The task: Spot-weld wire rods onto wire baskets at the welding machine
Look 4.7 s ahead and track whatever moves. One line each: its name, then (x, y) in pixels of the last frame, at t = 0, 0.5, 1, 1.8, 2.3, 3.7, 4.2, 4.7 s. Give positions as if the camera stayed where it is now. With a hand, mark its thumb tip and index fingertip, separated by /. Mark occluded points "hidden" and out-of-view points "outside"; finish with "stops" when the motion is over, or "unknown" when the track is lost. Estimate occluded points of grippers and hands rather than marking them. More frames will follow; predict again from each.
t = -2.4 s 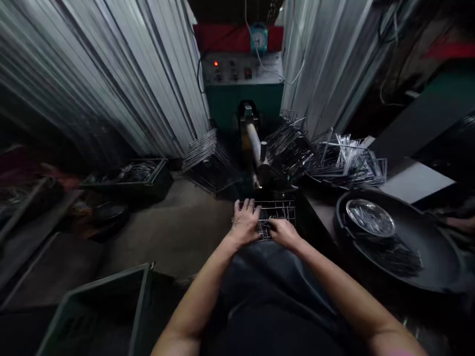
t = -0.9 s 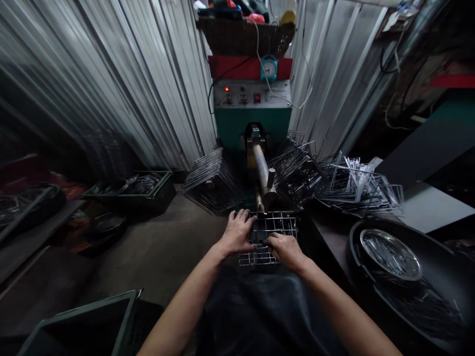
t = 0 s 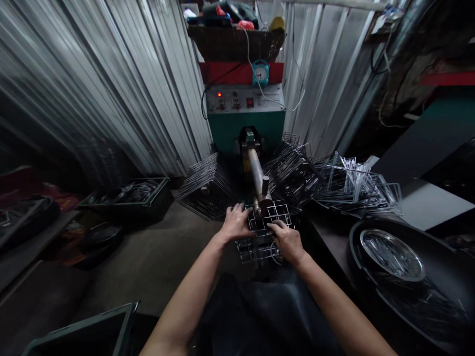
wire basket: (263, 232) (262, 223) (263, 222) (263, 224) (259, 254) (235, 259) (234, 248) (237, 245)
small bunch of short wire rods: (269, 226) (273, 215) (295, 239) (315, 272) (307, 283) (267, 259) (264, 250) (263, 241)
left hand: (253, 236)/(252, 209) (254, 225)/(252, 201) (249, 228)/(236, 195) (247, 226)/(236, 206) (249, 265)/(242, 231) (257, 267)/(258, 236) (252, 259)/(254, 227) (253, 250)/(255, 219)
right hand: (273, 232)/(266, 224) (274, 219)/(268, 216) (298, 244)/(293, 239) (313, 271)/(312, 266) (306, 285)/(301, 281) (269, 267)/(261, 257) (267, 255)/(258, 252) (267, 246)/(258, 243)

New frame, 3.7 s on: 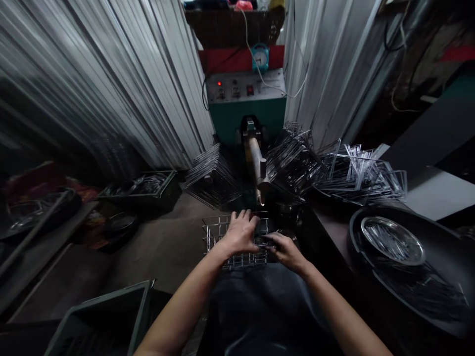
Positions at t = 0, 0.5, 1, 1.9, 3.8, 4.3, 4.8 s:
wire basket: (236, 240) (236, 231) (238, 228) (243, 222) (248, 221) stops
small bunch of short wire rods: (266, 240) (263, 233) (263, 225) (266, 214) hidden hidden hidden
small bunch of short wire rods: hidden hidden hidden hidden hidden (387, 277) (396, 268)
left hand: (257, 248)/(258, 220) (252, 241)/(255, 213) (253, 233)/(255, 205) (256, 222)/(256, 197) (237, 219)/(233, 205) (242, 221)/(234, 210) (238, 221)/(230, 210)
right hand: (267, 247)/(260, 239) (267, 238)/(258, 235) (267, 230)/(258, 227) (266, 221)/(263, 213) (384, 242)/(387, 244) (385, 283)/(383, 278) (395, 267)/(391, 263)

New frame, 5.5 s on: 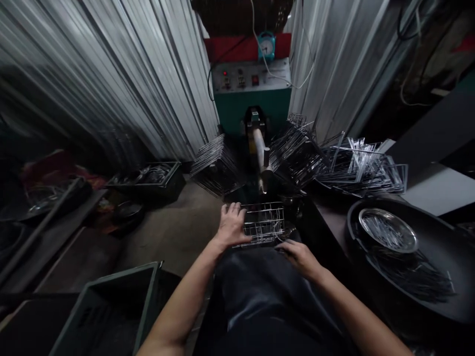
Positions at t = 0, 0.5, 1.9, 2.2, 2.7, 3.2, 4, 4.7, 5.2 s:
wire basket: (258, 224) (268, 225) (267, 212) (267, 211) (267, 207) (268, 203) (264, 198) (260, 212) (237, 232)
small bunch of short wire rods: (281, 245) (268, 228) (267, 213) (267, 210) (269, 201) (275, 197) (302, 228) (300, 244) (283, 234)
left hand: (250, 239)/(245, 212) (260, 239)/(256, 212) (261, 218)/(257, 196) (260, 216)/(257, 194) (261, 208)/(256, 188) (261, 203)/(257, 184) (251, 202)/(237, 180) (245, 215)/(234, 193) (256, 240)/(255, 210)
right hand: (282, 251)/(274, 250) (273, 235)/(267, 233) (273, 217)/(267, 216) (272, 214)/(267, 213) (271, 206)/(267, 205) (277, 199)/(273, 198) (301, 225)/(301, 225) (299, 246)/(296, 245) (285, 237)/(280, 236)

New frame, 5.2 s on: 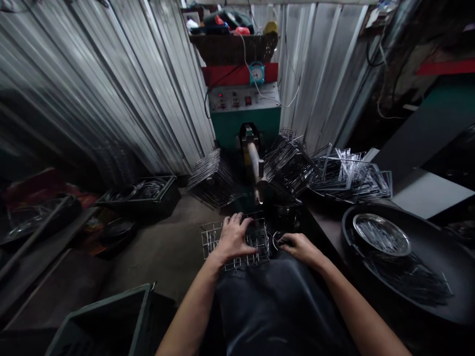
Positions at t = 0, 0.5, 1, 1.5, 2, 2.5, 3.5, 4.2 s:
wire basket: (235, 243) (241, 241) (239, 235) (236, 229) (237, 224) (239, 221) (242, 218) (245, 219)
small bunch of short wire rods: (281, 242) (273, 241) (266, 233) (261, 231) (262, 220) (261, 210) (281, 250) (285, 245)
left hand: (255, 250)/(252, 220) (261, 251)/(262, 222) (258, 243)/(259, 217) (251, 239)/(254, 211) (253, 229)/(255, 203) (253, 219)/(255, 197) (257, 215)/(255, 195) (257, 210)/(254, 193)
right hand: (282, 245)/(278, 245) (273, 242)/(268, 243) (268, 239)/(261, 233) (265, 235)/(257, 233) (264, 223)/(259, 222) (264, 215)/(258, 214) (280, 247)/(277, 245) (285, 248)/(281, 244)

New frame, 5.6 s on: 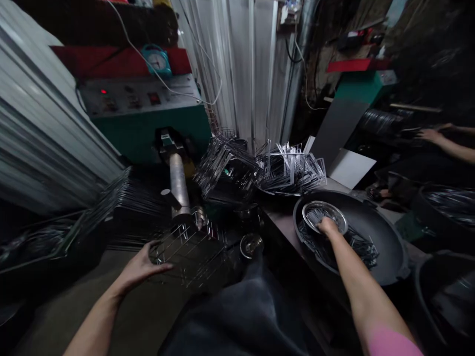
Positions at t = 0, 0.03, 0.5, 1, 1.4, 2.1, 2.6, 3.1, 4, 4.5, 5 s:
wire basket: (190, 253) (190, 253) (189, 256) (188, 267) (187, 277) (209, 275) (205, 281) (200, 276) (200, 255) (199, 246) (202, 244)
small bunch of short wire rods: hidden hidden hidden (328, 226) (325, 251) (215, 265) (207, 285) (200, 275) (199, 251) (198, 237) (207, 236)
right hand: (317, 226)/(317, 224) (318, 225)/(319, 224) (322, 219)/(321, 217) (326, 231)/(327, 229) (328, 255)/(326, 253) (216, 276)/(214, 268) (212, 297)/(208, 295) (206, 285)/(201, 280) (200, 257)/(200, 256) (200, 244)/(196, 243) (210, 241)/(205, 238)

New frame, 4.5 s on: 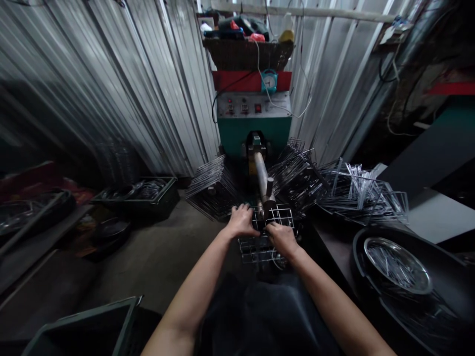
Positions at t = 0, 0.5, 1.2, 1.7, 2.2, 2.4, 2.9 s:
wire basket: (266, 235) (269, 235) (266, 226) (270, 245) (269, 243) (267, 239) (268, 238)
small bunch of short wire rods: (267, 227) (275, 230) (274, 217) (282, 245) (280, 240) hidden hidden
left hand: (259, 236)/(256, 214) (259, 237)/(256, 215) (260, 225)/(255, 207) (262, 250)/(258, 223) (262, 248)/(257, 221) (262, 218)/(254, 212) (258, 204)/(255, 204)
right hand: (269, 234)/(264, 232) (277, 235)/(271, 231) (274, 220)/(272, 221) (283, 247)/(278, 245) (279, 237)/(278, 236) (279, 213)/(279, 214) (273, 203)/(276, 204)

